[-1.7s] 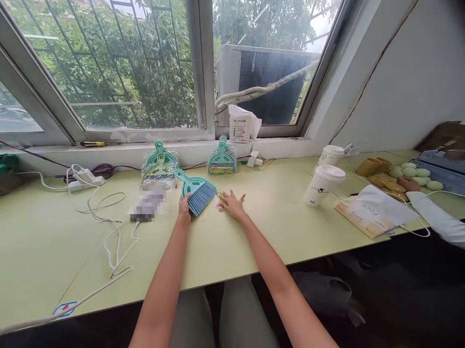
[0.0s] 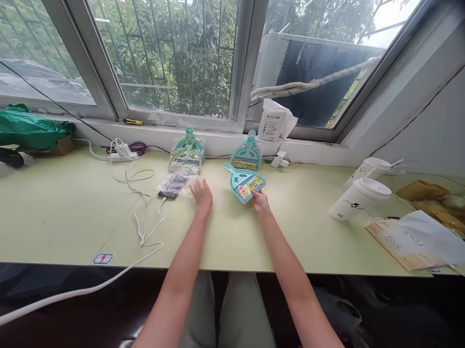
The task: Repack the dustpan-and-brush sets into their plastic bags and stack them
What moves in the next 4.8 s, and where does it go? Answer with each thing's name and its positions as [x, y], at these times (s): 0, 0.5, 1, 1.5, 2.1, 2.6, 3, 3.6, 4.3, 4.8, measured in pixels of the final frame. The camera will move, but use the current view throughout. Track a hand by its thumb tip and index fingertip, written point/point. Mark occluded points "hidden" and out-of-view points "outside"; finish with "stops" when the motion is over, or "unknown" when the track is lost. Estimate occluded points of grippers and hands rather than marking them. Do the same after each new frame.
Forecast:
teal dustpan-and-brush set: [246, 183] [239, 184] [243, 191] [236, 190] [238, 180] [238, 178] [238, 176] [237, 174] [250, 176] [244, 176]
colorful label card: [250, 188] [245, 187] [251, 191] [242, 191] [243, 185] [241, 184] [242, 183] [242, 180] [254, 183] [250, 184]
clear plastic bag: [182, 182] [186, 182] [200, 186] [202, 185] [209, 173] [225, 167] [229, 169] [235, 169] [250, 175] [245, 177]
left hand: [209, 189]/[207, 181] [204, 187]/[204, 182] [218, 192]/[215, 185] [209, 184]/[211, 185] [206, 177]/[187, 178] [229, 182]/[229, 178] [231, 182]/[233, 179] [233, 180]/[233, 173] [247, 191]/[242, 184] [237, 185]/[228, 178]
right hand: [250, 189]/[254, 185] [247, 189]/[249, 185] [252, 192]/[254, 187] [243, 192]/[246, 187] [244, 188]/[247, 185] [243, 186]/[246, 182] [242, 185]/[245, 183] [246, 181]/[246, 179] [253, 184]/[253, 184] [248, 187]/[248, 186]

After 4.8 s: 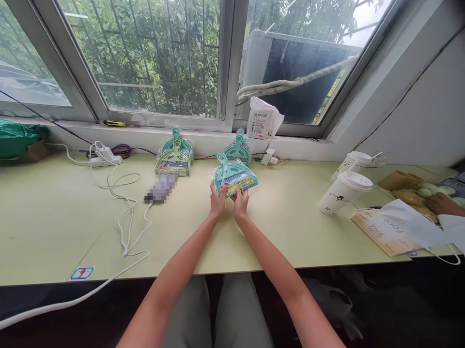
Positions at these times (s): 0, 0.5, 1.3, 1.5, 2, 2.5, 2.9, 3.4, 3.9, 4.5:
teal dustpan-and-brush set: [233, 176] [233, 172] [224, 178] [216, 179] [217, 183] [225, 190] [233, 178] [235, 152] stops
colorful label card: [238, 184] [236, 180] [229, 187] [219, 187] [219, 191] [224, 200] [232, 189] [233, 165] stops
clear plastic bag: [233, 177] [233, 175] [225, 182] [216, 184] [217, 185] [224, 193] [233, 181] [235, 155] stops
left hand: [226, 185]/[217, 178] [226, 186]/[223, 180] [218, 188]/[215, 183] [210, 187]/[206, 182] [211, 189]/[210, 185] [217, 191]/[216, 187] [219, 186]/[218, 185] [222, 165]/[219, 157] [223, 156]/[220, 151] [223, 154]/[217, 148]
right hand: [237, 187]/[238, 185] [232, 187]/[237, 181] [226, 191]/[229, 186] [231, 197]/[230, 190] [235, 188]/[233, 186] unknown

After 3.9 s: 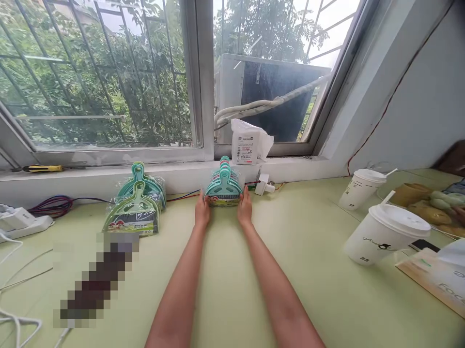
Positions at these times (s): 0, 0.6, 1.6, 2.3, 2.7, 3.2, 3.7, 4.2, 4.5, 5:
light green dustpan: [134, 215] [134, 215] hidden [185, 229] [200, 248] [212, 254] [227, 243] [213, 252] [201, 254] [219, 262]
green brush with gray bristles: [133, 217] [133, 217] hidden [187, 228] [203, 247] [214, 252] [228, 243] [215, 251] [204, 255] [221, 268]
colorful label card: [131, 228] [131, 228] hidden [192, 240] [209, 263] [220, 269] [235, 260] [220, 268] [271, 236] [302, 259]
clear plastic bag: [133, 217] [133, 217] hidden [187, 237] [201, 261] [211, 272] [85, 272] [19, 345] stops
right hand: [242, 195]/[246, 185] [243, 193]/[249, 184] [208, 285]/[197, 270] [214, 288]/[206, 266] [221, 266]/[220, 274] [224, 269]/[230, 254] [235, 260]/[240, 253] [225, 266]/[227, 260] [263, 238]/[252, 254] [224, 274]/[221, 263]

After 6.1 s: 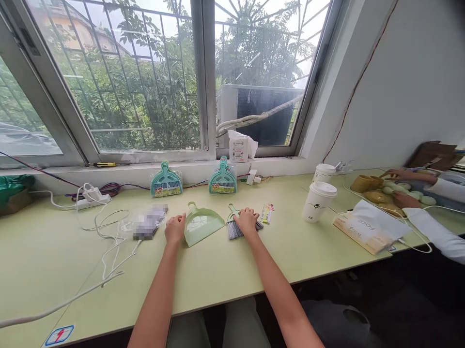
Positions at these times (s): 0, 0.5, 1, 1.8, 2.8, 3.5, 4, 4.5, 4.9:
light green dustpan: [202, 224] [208, 226] [230, 223] [229, 220] [200, 211] [200, 212] [212, 209] [214, 209] [221, 209]
green brush with gray bristles: [240, 223] [244, 230] [231, 222] [230, 221] [202, 212] [201, 213] [213, 209] [215, 208] [221, 209]
colorful label card: [267, 214] [267, 214] [267, 214] [267, 214] [231, 216] [236, 213] [218, 212] [219, 216] [226, 213]
left hand: [186, 215]/[186, 220] [191, 220]/[191, 223] [213, 225]/[217, 221] [220, 217]/[217, 209] [195, 212]/[191, 210] [195, 212]/[191, 211] [211, 215]/[205, 210] [213, 219]/[205, 211] [207, 213]/[207, 211]
right hand: [236, 215]/[240, 215] [238, 220]/[241, 219] [223, 222]/[222, 221] [224, 213]/[224, 208] [227, 215]/[225, 216] [233, 212]/[232, 208] [211, 217]/[212, 207] unknown

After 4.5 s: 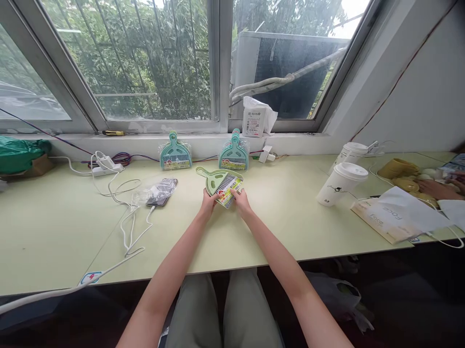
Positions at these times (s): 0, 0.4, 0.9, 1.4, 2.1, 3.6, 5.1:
light green dustpan: [222, 185] [230, 185] [238, 184] [240, 186] [235, 193] [227, 186] [230, 179]
green brush with gray bristles: [224, 184] [230, 185] [239, 184] [240, 185] [236, 192] [228, 185] [231, 180]
colorful label card: [228, 191] [235, 189] [242, 189] [243, 189] [241, 193] [233, 190] [235, 188]
clear plastic bag: [151, 193] [151, 193] [197, 183] [222, 207] [195, 188] [192, 172] [227, 173]
left hand: [222, 194]/[214, 186] [215, 188]/[216, 186] [209, 199]/[217, 191] [226, 204]/[224, 193] [201, 199]/[209, 192] [194, 181]/[189, 175] [227, 192]/[229, 187]

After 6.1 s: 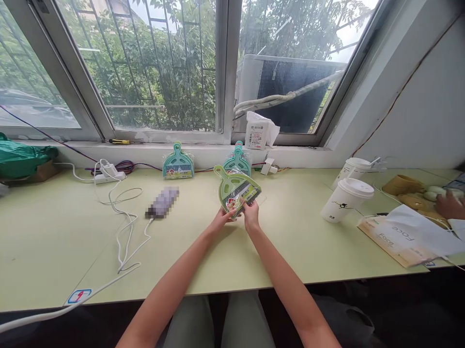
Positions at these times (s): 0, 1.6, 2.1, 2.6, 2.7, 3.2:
light green dustpan: [237, 191] [227, 199] [230, 193] [234, 169] [234, 168] [236, 165]
green brush with gray bristles: [238, 192] [227, 200] [230, 196] [234, 172] [233, 171] [236, 168]
colorful label card: [241, 200] [228, 209] [229, 202] [233, 178] stops
clear plastic bag: [238, 194] [227, 202] [230, 195] [234, 171] [233, 170] [236, 167]
left hand: [235, 208]/[235, 202] [221, 204]/[219, 199] [218, 200]/[216, 200] [222, 179]/[219, 174] [223, 177]/[216, 169] [228, 175]/[220, 168]
right hand: [241, 197]/[244, 196] [240, 204]/[242, 197] [243, 198]/[248, 197] [246, 177]/[246, 174] [246, 175]/[247, 169] [244, 172]/[253, 163]

